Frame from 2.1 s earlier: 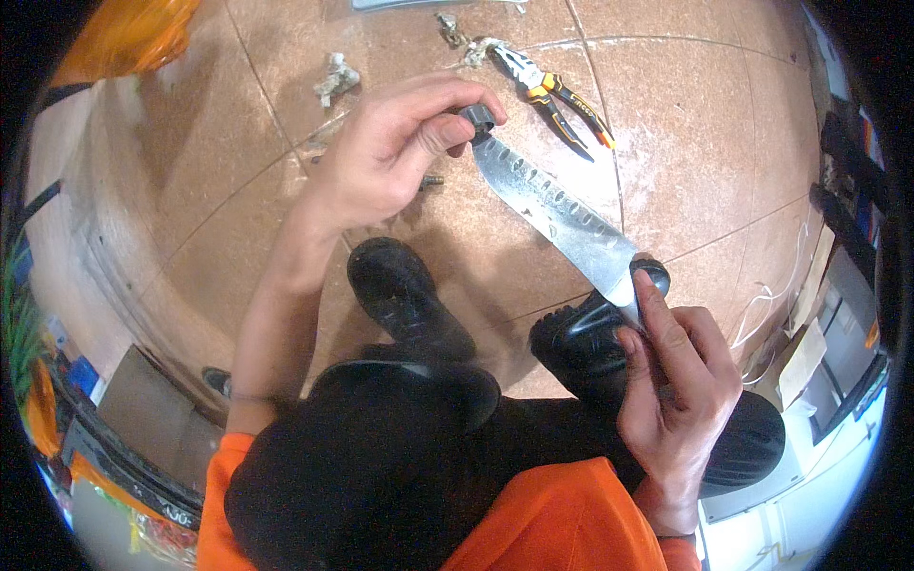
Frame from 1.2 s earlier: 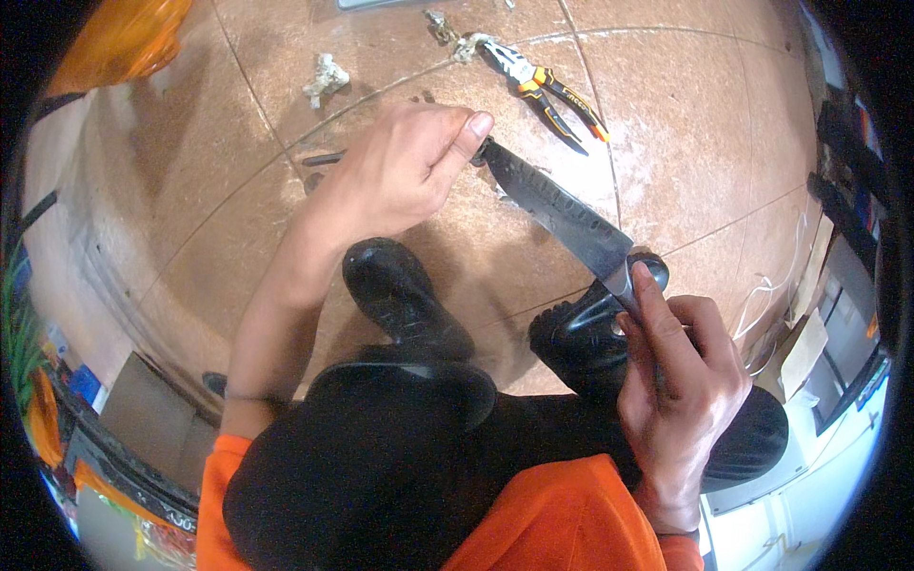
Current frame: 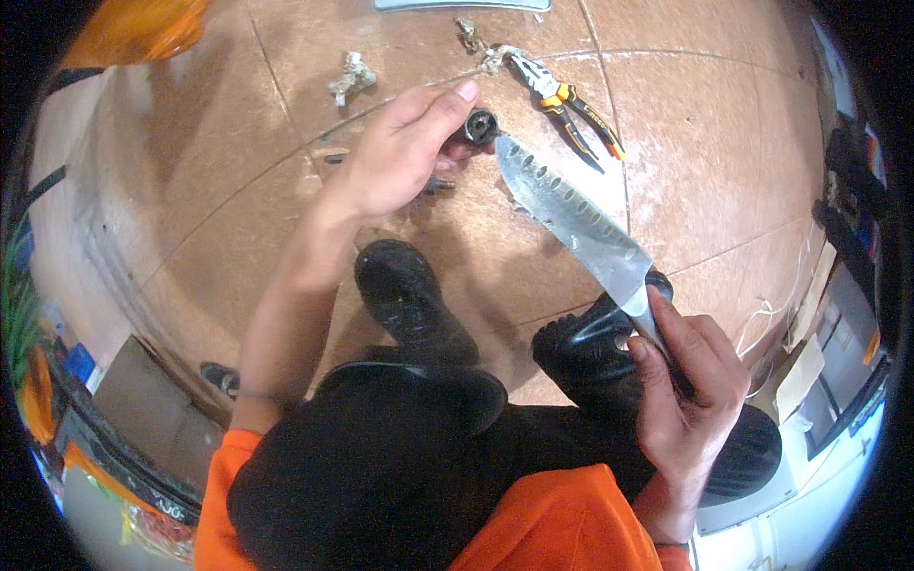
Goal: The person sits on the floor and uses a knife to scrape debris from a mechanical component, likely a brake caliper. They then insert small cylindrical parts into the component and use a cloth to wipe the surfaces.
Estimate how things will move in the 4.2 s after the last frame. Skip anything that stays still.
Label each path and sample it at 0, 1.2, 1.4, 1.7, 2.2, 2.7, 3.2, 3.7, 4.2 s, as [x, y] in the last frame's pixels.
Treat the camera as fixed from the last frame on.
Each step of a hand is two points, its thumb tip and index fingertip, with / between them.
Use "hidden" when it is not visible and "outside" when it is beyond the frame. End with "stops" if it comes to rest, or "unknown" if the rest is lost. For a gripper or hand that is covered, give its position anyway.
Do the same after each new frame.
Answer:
large steel kitchen knife: [594, 240] [482, 106] [503, 163] [556, 200] [569, 229] [563, 238] [580, 233] [571, 200] [526, 225]
small round dark metal cap: [480, 127] [276, 82] [249, 95] [372, 100] [430, 131] [436, 124] [423, 115] [383, 99] [401, 108]
left hand: [472, 84]/[490, 130] [260, 85]/[307, 68] [216, 127]/[253, 75] [370, 132]/[377, 63] [421, 158]/[438, 113] [432, 152]/[440, 102] [419, 133]/[416, 83] [377, 122]/[382, 72] [392, 131]/[381, 84]
right hand: [646, 350]/[656, 297] [548, 164]/[539, 167] [578, 238]/[560, 224] [659, 325]/[634, 249] [670, 321]/[645, 262] [634, 306]/[605, 277] [646, 299]/[611, 271] [632, 262]/[600, 235] [605, 283]/[568, 263]

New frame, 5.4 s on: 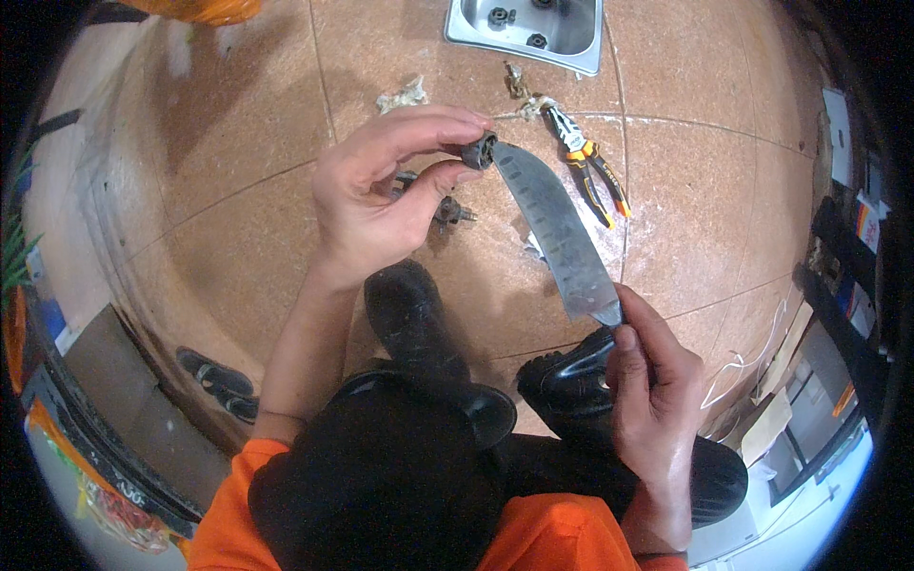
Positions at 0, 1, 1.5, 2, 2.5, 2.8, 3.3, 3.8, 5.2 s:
large steel kitchen knife: [571, 257] [554, 254] [555, 253] [561, 241] [478, 134] [467, 133] [467, 139] [539, 179] [552, 217]
small round dark metal cap: [480, 150] [461, 133] [472, 145] [466, 152] [346, 117] [387, 112] [393, 116] [364, 93] [526, 220]
left hand: [461, 171]/[473, 129] [449, 154]/[451, 106] [461, 163]/[466, 120] [454, 167]/[467, 125] [346, 133]/[342, 110] [390, 127]/[390, 103] [396, 126]/[392, 109] [366, 111]/[362, 88] [394, 167]/[403, 161]
right hand: [621, 343]/[615, 305] [610, 319]/[587, 293] [605, 315]/[580, 292] [615, 310]/[595, 277] [532, 209]/[507, 160] [510, 199]/[487, 169] [516, 208]/[492, 162] [559, 244]/[558, 209] [520, 236]/[526, 211]

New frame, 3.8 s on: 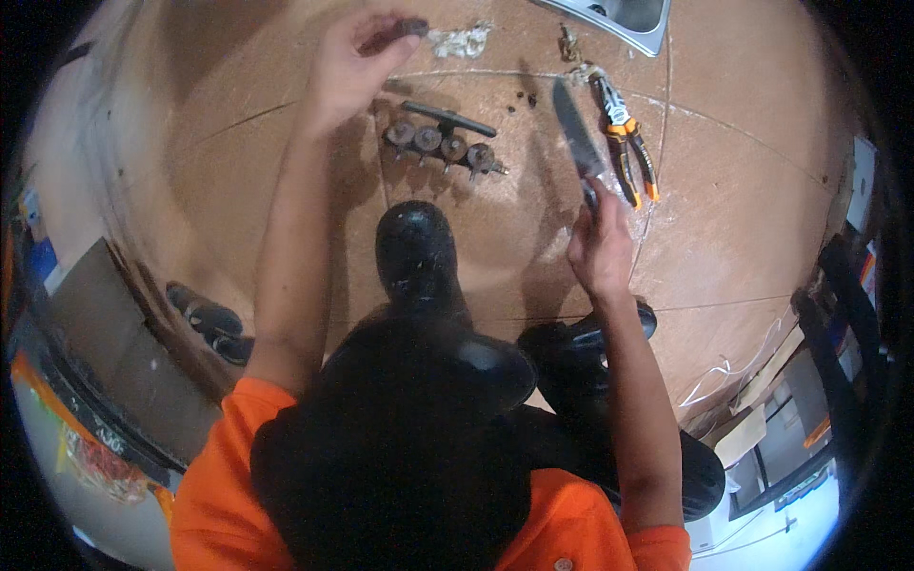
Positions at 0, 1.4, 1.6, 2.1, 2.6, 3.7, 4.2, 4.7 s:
large steel kitchen knife: [580, 146] [591, 186] stops
small round dark metal cap: [413, 27] [559, 184] [557, 176] [559, 151] [536, 146] [519, 138] stops
dark metal four-valve manifold: [443, 140] [443, 140] [443, 140] [452, 110] [480, 108] [466, 137] stops
left hand: [413, 46]/[411, 23] [433, 106]/[441, 103] [432, 97]/[440, 100] [402, 64]/[414, 87] [431, 76]/[436, 87] [435, 94]/[440, 115] stops
right hand: [586, 215]/[592, 179] [551, 199]/[560, 175] [548, 189]/[563, 167] [546, 162]/[565, 140] [531, 162]/[542, 136] [514, 155]/[524, 127] stops

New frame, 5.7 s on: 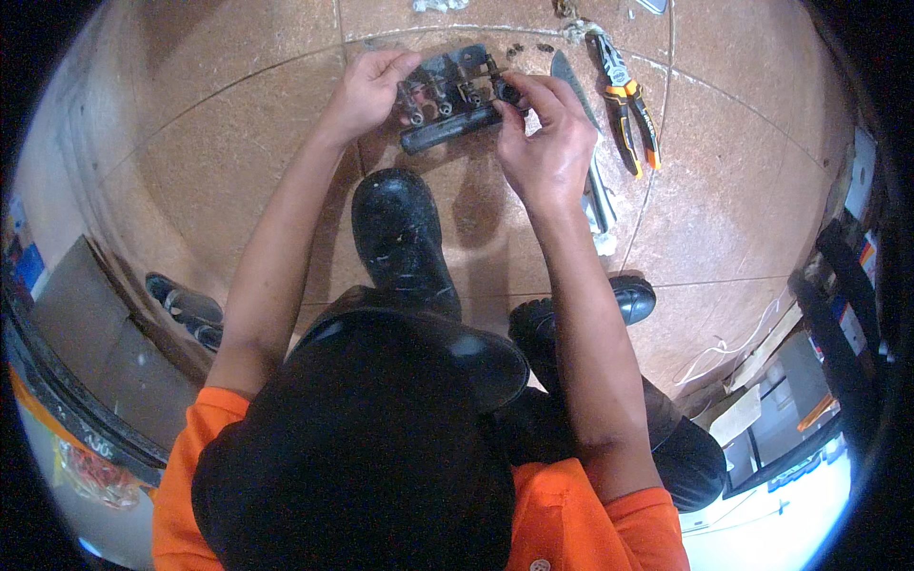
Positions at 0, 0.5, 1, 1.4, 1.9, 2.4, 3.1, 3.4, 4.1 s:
small round dark metal cap: [508, 94] [510, 97] [509, 87] [677, 60] hidden hidden hidden hidden hidden
dark metal four-valve manifold: [451, 98] [451, 98] [457, 102] [565, 80] [758, 115] hidden hidden hidden hidden
left hand: [416, 55]/[424, 73] [418, 56]/[424, 75] [403, 66]/[416, 87] [442, 20]/[464, 39] outside/[640, 13] unknown
right hand: [506, 105]/[513, 77] [499, 99]/[517, 90] [512, 108]/[542, 73] [684, 100]/[650, 55] [842, 200]/[806, 92] unknown

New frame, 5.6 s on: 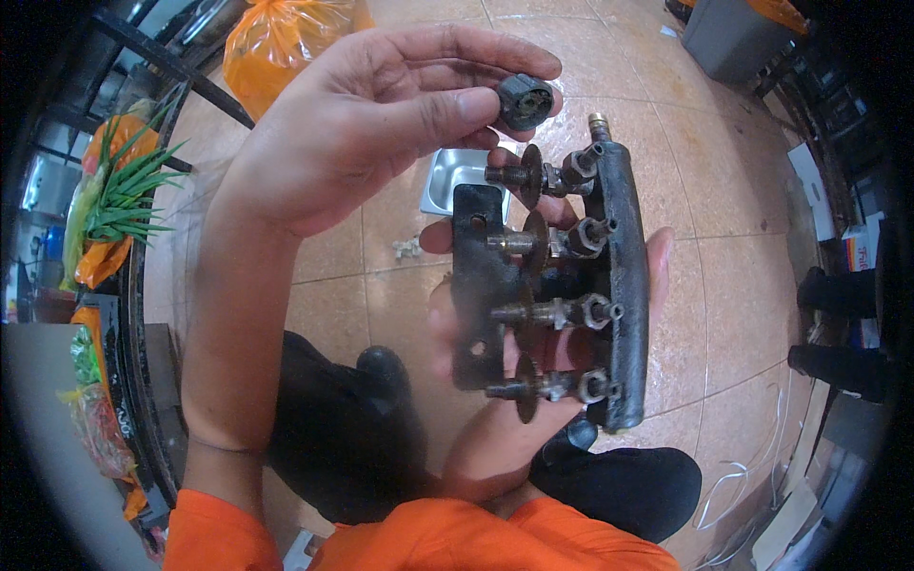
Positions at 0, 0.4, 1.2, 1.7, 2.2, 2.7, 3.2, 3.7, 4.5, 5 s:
small round dark metal cap: [524, 101] [518, 108] [517, 113] [525, 118] [529, 118] [525, 131] [528, 125] [518, 126] [516, 133] [539, 145]
dark metal four-valve manifold: [554, 278] [527, 267] [528, 259] [530, 254] [550, 288] [539, 284] [523, 262] [511, 240] [497, 230] [515, 253]
left hand: [491, 104]/[536, 62] [486, 118]/[527, 57] [487, 116]/[527, 63] [501, 120]/[533, 73] [504, 123]/[531, 76] [495, 128]/[531, 95] [494, 133]/[533, 92] [493, 139]/[522, 93] [488, 146]/[521, 106] [525, 183]/[565, 120]
right hand: [676, 232]/[512, 169] [652, 260]/[546, 188] [574, 257]/[547, 189] [585, 261]/[571, 171] [697, 259]/[542, 169] [680, 265]/[529, 188] [569, 253]/[546, 190] [509, 225]/[566, 168] [491, 228]/[559, 169] [582, 253]/[532, 180]

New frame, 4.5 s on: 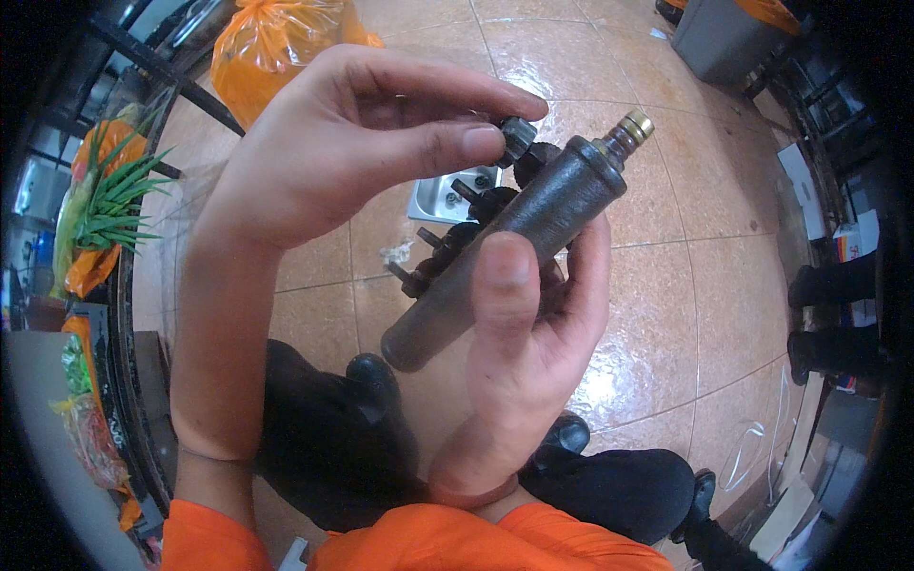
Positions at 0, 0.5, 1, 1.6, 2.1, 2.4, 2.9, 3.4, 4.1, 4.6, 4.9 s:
small round dark metal cap: [514, 140] [539, 154] [532, 171] [526, 160] [449, 206] [392, 250] [382, 285] [393, 293] [387, 269] [377, 268] [398, 273]
dark metal four-valve manifold: [493, 243] [512, 266] [519, 294] [499, 277] [438, 280] [398, 298] [378, 315] [382, 326] [364, 304] [356, 300] [372, 306]
tiny dark metal nozzle: hidden hidden hidden hidden hidden hidden [454, 275] [459, 274] [373, 262] [377, 268] [376, 270]
left hand: [485, 155]/[519, 111] [524, 195]/[567, 127] [514, 188]/[602, 131] [466, 164]/[553, 74] [358, 225]/[411, 237] [342, 267]/[391, 264] [337, 289]/[384, 289] [341, 291]/[394, 295] [324, 262]/[359, 278] [320, 261]/[352, 265] [336, 264]/[377, 269]
right hand: [487, 244]/[558, 177] [585, 273]/[529, 187] [634, 288]/[501, 203] [615, 247]/[474, 186] [523, 241]/[434, 224] [435, 270]/[404, 285] [488, 274]/[493, 270] [469, 279]/[474, 268] [402, 272]/[405, 254] [402, 277]/[410, 265] [399, 278]/[402, 263]

